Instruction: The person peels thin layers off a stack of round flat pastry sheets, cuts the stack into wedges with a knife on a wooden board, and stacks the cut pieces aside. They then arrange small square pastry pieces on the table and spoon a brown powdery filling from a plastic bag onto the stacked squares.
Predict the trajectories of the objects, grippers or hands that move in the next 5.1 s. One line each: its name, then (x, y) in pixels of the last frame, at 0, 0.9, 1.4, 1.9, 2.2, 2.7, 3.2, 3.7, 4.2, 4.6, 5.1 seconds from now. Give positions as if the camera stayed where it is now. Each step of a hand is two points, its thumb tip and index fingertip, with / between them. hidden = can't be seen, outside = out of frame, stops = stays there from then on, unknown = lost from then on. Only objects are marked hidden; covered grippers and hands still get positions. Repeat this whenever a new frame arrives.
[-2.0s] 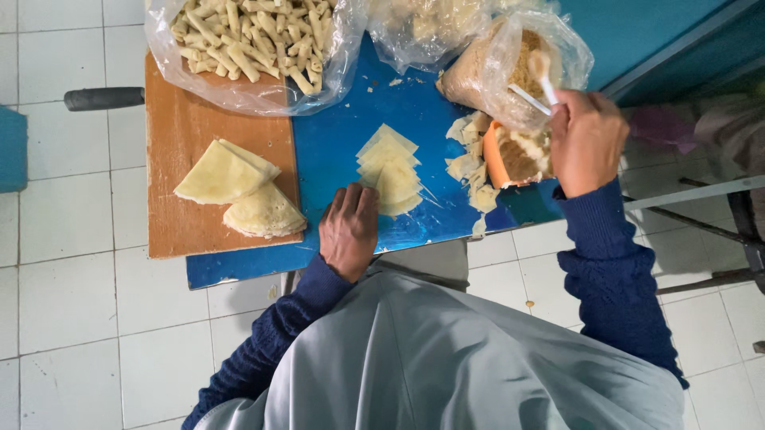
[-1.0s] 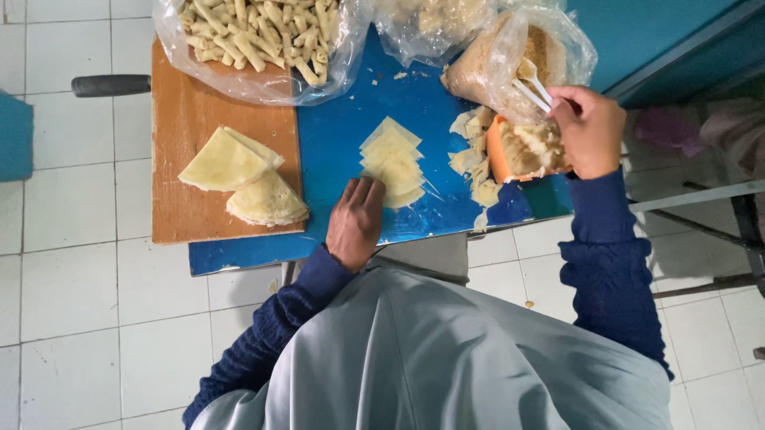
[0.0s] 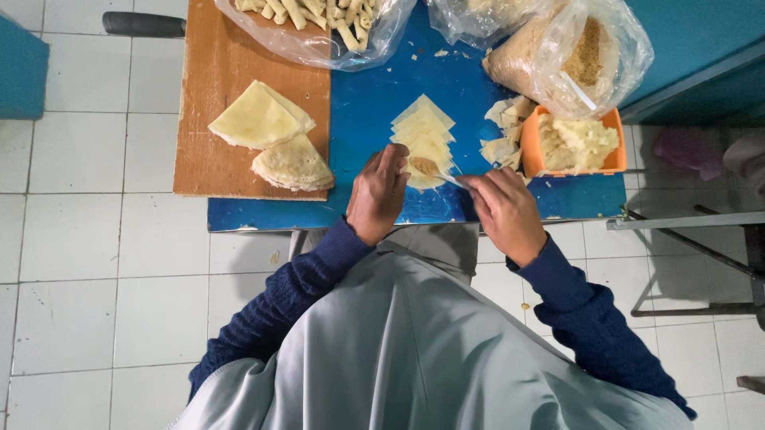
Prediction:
white plastic spoon: (442, 176) (597, 97) (581, 69) stops
left hand: (405, 176)/(404, 152) (404, 189)/(413, 165) (409, 190)/(414, 168) (408, 195)/(414, 167) (406, 195)/(414, 166) (408, 197)/(414, 165) (409, 196)/(413, 165) (414, 197)/(416, 166) (413, 170)/(415, 165) (412, 172)/(413, 168) (411, 159)/(412, 163)
right hand: (476, 192)/(461, 177) (621, 143)/(613, 128) (452, 188)/(455, 177) (449, 181)/(453, 172) (449, 179)/(456, 172) (447, 176)/(455, 174) (445, 172)/(455, 171) (446, 180)/(438, 170) (434, 165)/(438, 162) (425, 174)/(428, 166) (428, 173)/(429, 167)

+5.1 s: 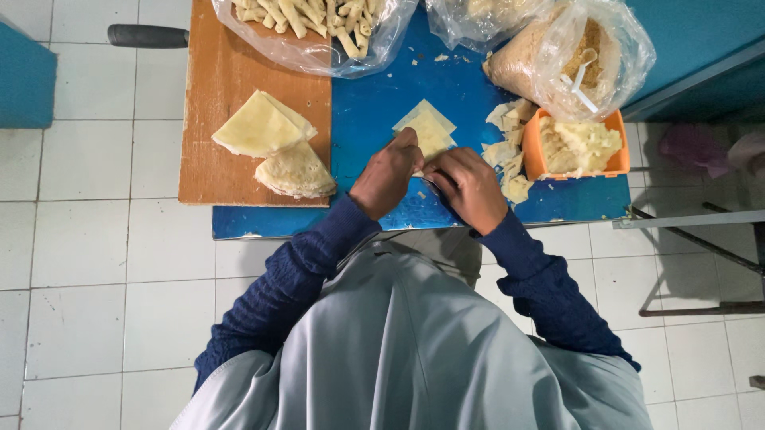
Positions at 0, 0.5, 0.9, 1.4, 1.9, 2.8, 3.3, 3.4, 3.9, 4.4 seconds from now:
left hand: (414, 162)/(414, 166) (422, 173)/(416, 158) (411, 177)/(413, 163) (412, 172)/(415, 163) (417, 165)/(414, 164) (417, 203)/(426, 175) stops
right hand: (430, 176)/(432, 170) (432, 167)/(433, 163) (432, 168)/(432, 163) (427, 172)/(430, 166) (429, 171)/(431, 163) (426, 150)/(413, 113) (520, 4)/outside (585, 22)/(574, 21) (527, 83)/(522, 71) (593, 62)/(655, 12)

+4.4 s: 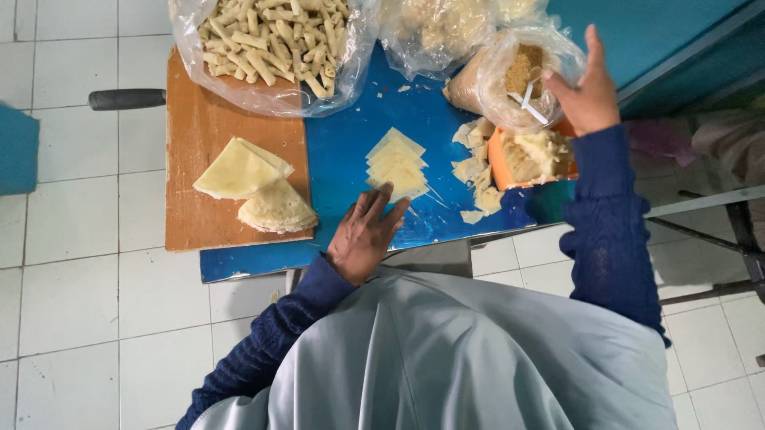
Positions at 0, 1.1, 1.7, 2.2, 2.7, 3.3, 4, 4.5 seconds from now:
white plastic spoon: (528, 91) (530, 90) (544, 88) (544, 94) (544, 97) (422, 180) (424, 188) (563, 83)
left hand: (400, 224)/(407, 200) (400, 224)/(407, 199) (400, 223)/(408, 199) (383, 198)/(366, 185) (372, 188)/(371, 188) (376, 184)/(373, 183) (386, 182)/(384, 183) (389, 203)/(391, 183)
right hand: (547, 76)/(594, 27) (534, 95)/(545, 85) (561, 100)/(557, 92) (566, 110)/(559, 100) (570, 115)/(564, 104) (458, 188)/(443, 179) (465, 191)/(450, 183) (605, 110)/(591, 101)

